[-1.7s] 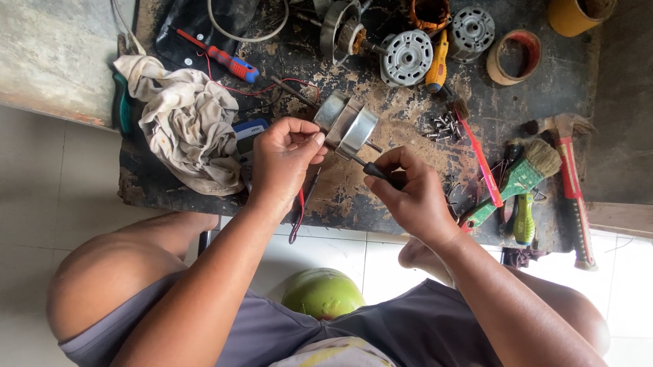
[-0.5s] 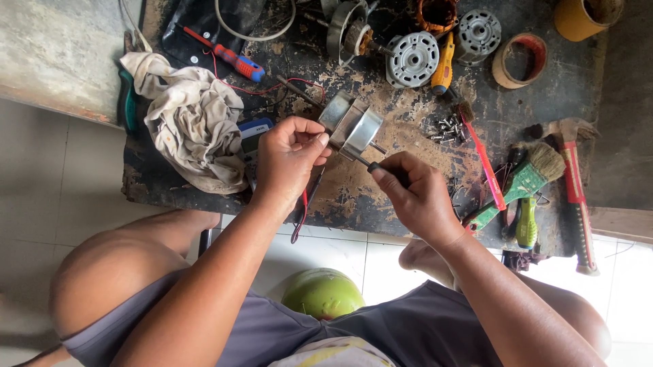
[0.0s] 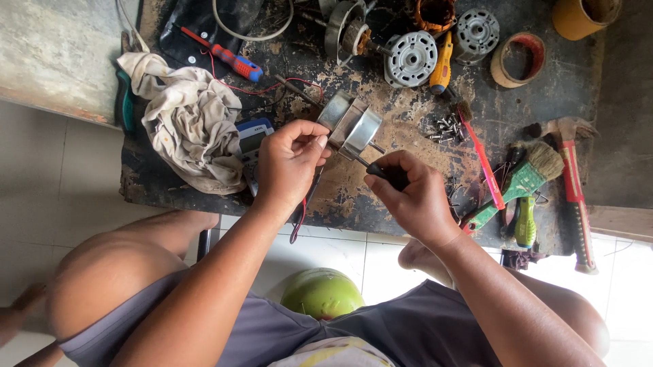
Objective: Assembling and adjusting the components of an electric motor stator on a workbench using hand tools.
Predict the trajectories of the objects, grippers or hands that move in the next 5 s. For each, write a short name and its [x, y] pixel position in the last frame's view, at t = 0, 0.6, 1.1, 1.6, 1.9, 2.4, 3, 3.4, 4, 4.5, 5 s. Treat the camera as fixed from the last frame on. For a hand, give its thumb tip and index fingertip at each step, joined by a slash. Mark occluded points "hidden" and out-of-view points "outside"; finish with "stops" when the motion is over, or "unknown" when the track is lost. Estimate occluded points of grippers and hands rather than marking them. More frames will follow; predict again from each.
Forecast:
silver electric motor with shaft and wires: [350, 122] [349, 123] [349, 127] [349, 131] [335, 152] [334, 136] [344, 111] stops
black-handled screwdriver: [377, 170] [377, 171] [411, 156] [403, 149] [393, 155] [392, 148] [391, 146] [377, 159] [379, 156] [380, 152] [380, 150]
left hand: [325, 138]/[327, 133] [323, 138]/[328, 135] [315, 147]/[311, 143] [324, 184]/[316, 178] [321, 168]/[312, 168] [321, 127]/[329, 107] [333, 146]/[318, 121] [345, 144]/[325, 126] [343, 144]/[323, 124] [344, 142]/[330, 120] [345, 143]/[330, 124]
right hand: [368, 179]/[375, 168] [371, 175]/[371, 173] [389, 163]/[397, 146] [382, 157]/[385, 147] [377, 168]/[377, 161] [374, 161]/[376, 160] [381, 156]/[390, 140] [375, 167]/[374, 154] [378, 165]/[375, 153] stops

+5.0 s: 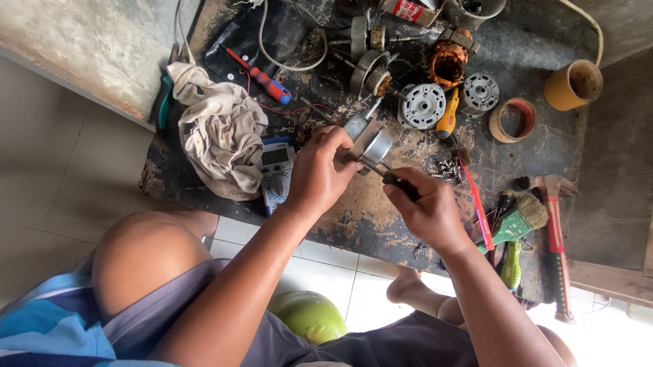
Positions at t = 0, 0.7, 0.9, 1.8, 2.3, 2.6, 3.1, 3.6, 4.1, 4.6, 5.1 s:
black-handled screwdriver: [391, 178] [395, 177] [391, 177] [438, 175] [402, 194] [390, 194] [393, 187] stops
left hand: [358, 168]/[349, 149] [361, 163]/[353, 146] [360, 164]/[353, 144] [363, 168]/[356, 148] [364, 168]/[361, 122] [367, 167]/[363, 119] [349, 139]/[344, 117] [348, 143]/[344, 127] [347, 141]/[345, 121] stops
right hand: [388, 189]/[382, 179] [387, 178]/[396, 172] [386, 180]/[387, 178] [434, 187]/[435, 176] [392, 203]/[415, 187] [379, 202]/[400, 191] [386, 193]/[391, 195] [374, 193]/[396, 179] [377, 198]/[394, 179] [377, 199]/[396, 177] [381, 193]/[397, 183]

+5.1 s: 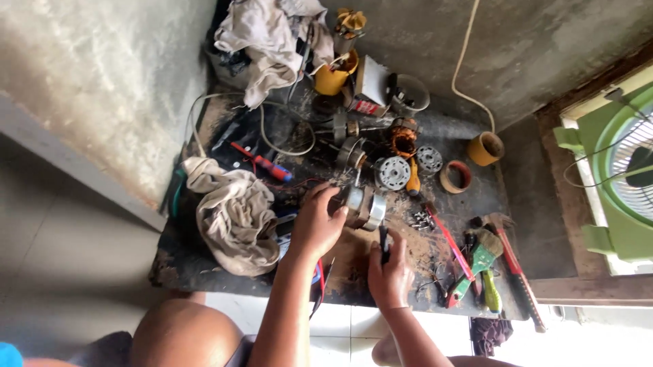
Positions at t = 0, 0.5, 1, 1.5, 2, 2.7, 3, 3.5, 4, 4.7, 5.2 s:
silver electric motor with shaft and wires: [364, 208] [364, 207] [361, 207] [364, 208] [367, 207] [361, 206] [359, 205] [368, 210] [373, 232] [378, 237] [380, 229]
black-handled screwdriver: [384, 238] [388, 236] [380, 237] [382, 237] [386, 233] [386, 234] [385, 233] [385, 234] [393, 250] [394, 259] [397, 256]
left hand: [344, 208]/[338, 189] [339, 215]/[337, 197] [322, 206]/[328, 201] [337, 198]/[333, 201] [329, 199]/[336, 202] [322, 201]/[324, 197] [324, 201]/[323, 197] [356, 195]/[349, 197] [366, 255]/[357, 216] [361, 261]/[376, 206] [357, 249]/[375, 215]
right hand: [377, 245]/[387, 234] [382, 249]/[396, 232] [373, 248]/[390, 229] [376, 247]/[391, 228] [380, 242]/[392, 228] [382, 240]/[391, 232] [379, 240]/[387, 230] [381, 240]/[390, 231] [389, 252]/[394, 241] [390, 268]/[394, 260] [394, 270]/[395, 257]

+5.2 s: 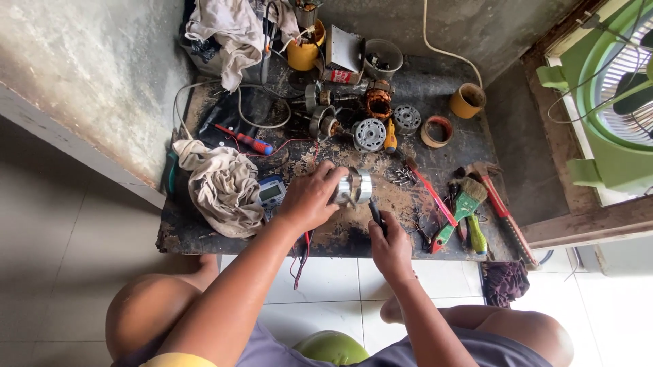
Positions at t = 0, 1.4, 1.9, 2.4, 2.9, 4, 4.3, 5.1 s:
black-handled screwdriver: [374, 211] [373, 212] [388, 197] [384, 197] [383, 196] [383, 208] [385, 202] [373, 199]
left hand: [334, 208]/[345, 174] [309, 202]/[308, 202] [306, 198]/[307, 197] [305, 193]/[307, 195] [314, 185]/[314, 177] [357, 206]/[336, 167] [353, 215]/[340, 167] [340, 228]/[339, 173]
right hand: [371, 223]/[374, 212] [366, 224]/[372, 219] [388, 210]/[396, 201] [383, 215]/[391, 202] [384, 214]/[392, 203] [384, 222]/[381, 219] [387, 214]/[393, 209] [368, 204]/[367, 206]

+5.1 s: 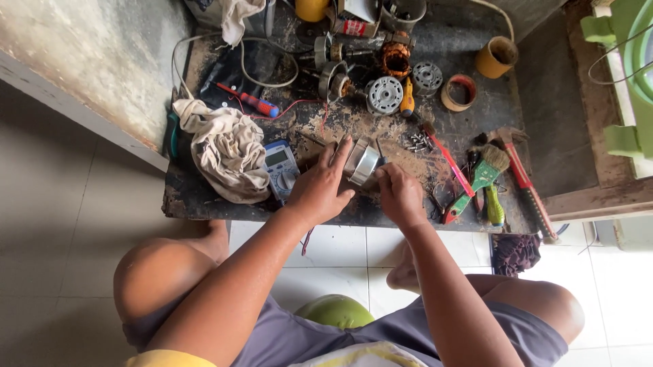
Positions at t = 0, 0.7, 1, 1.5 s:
left hand: [349, 196]/[349, 137] [355, 190]/[351, 133] [356, 189]/[352, 132] [359, 183]/[345, 127]

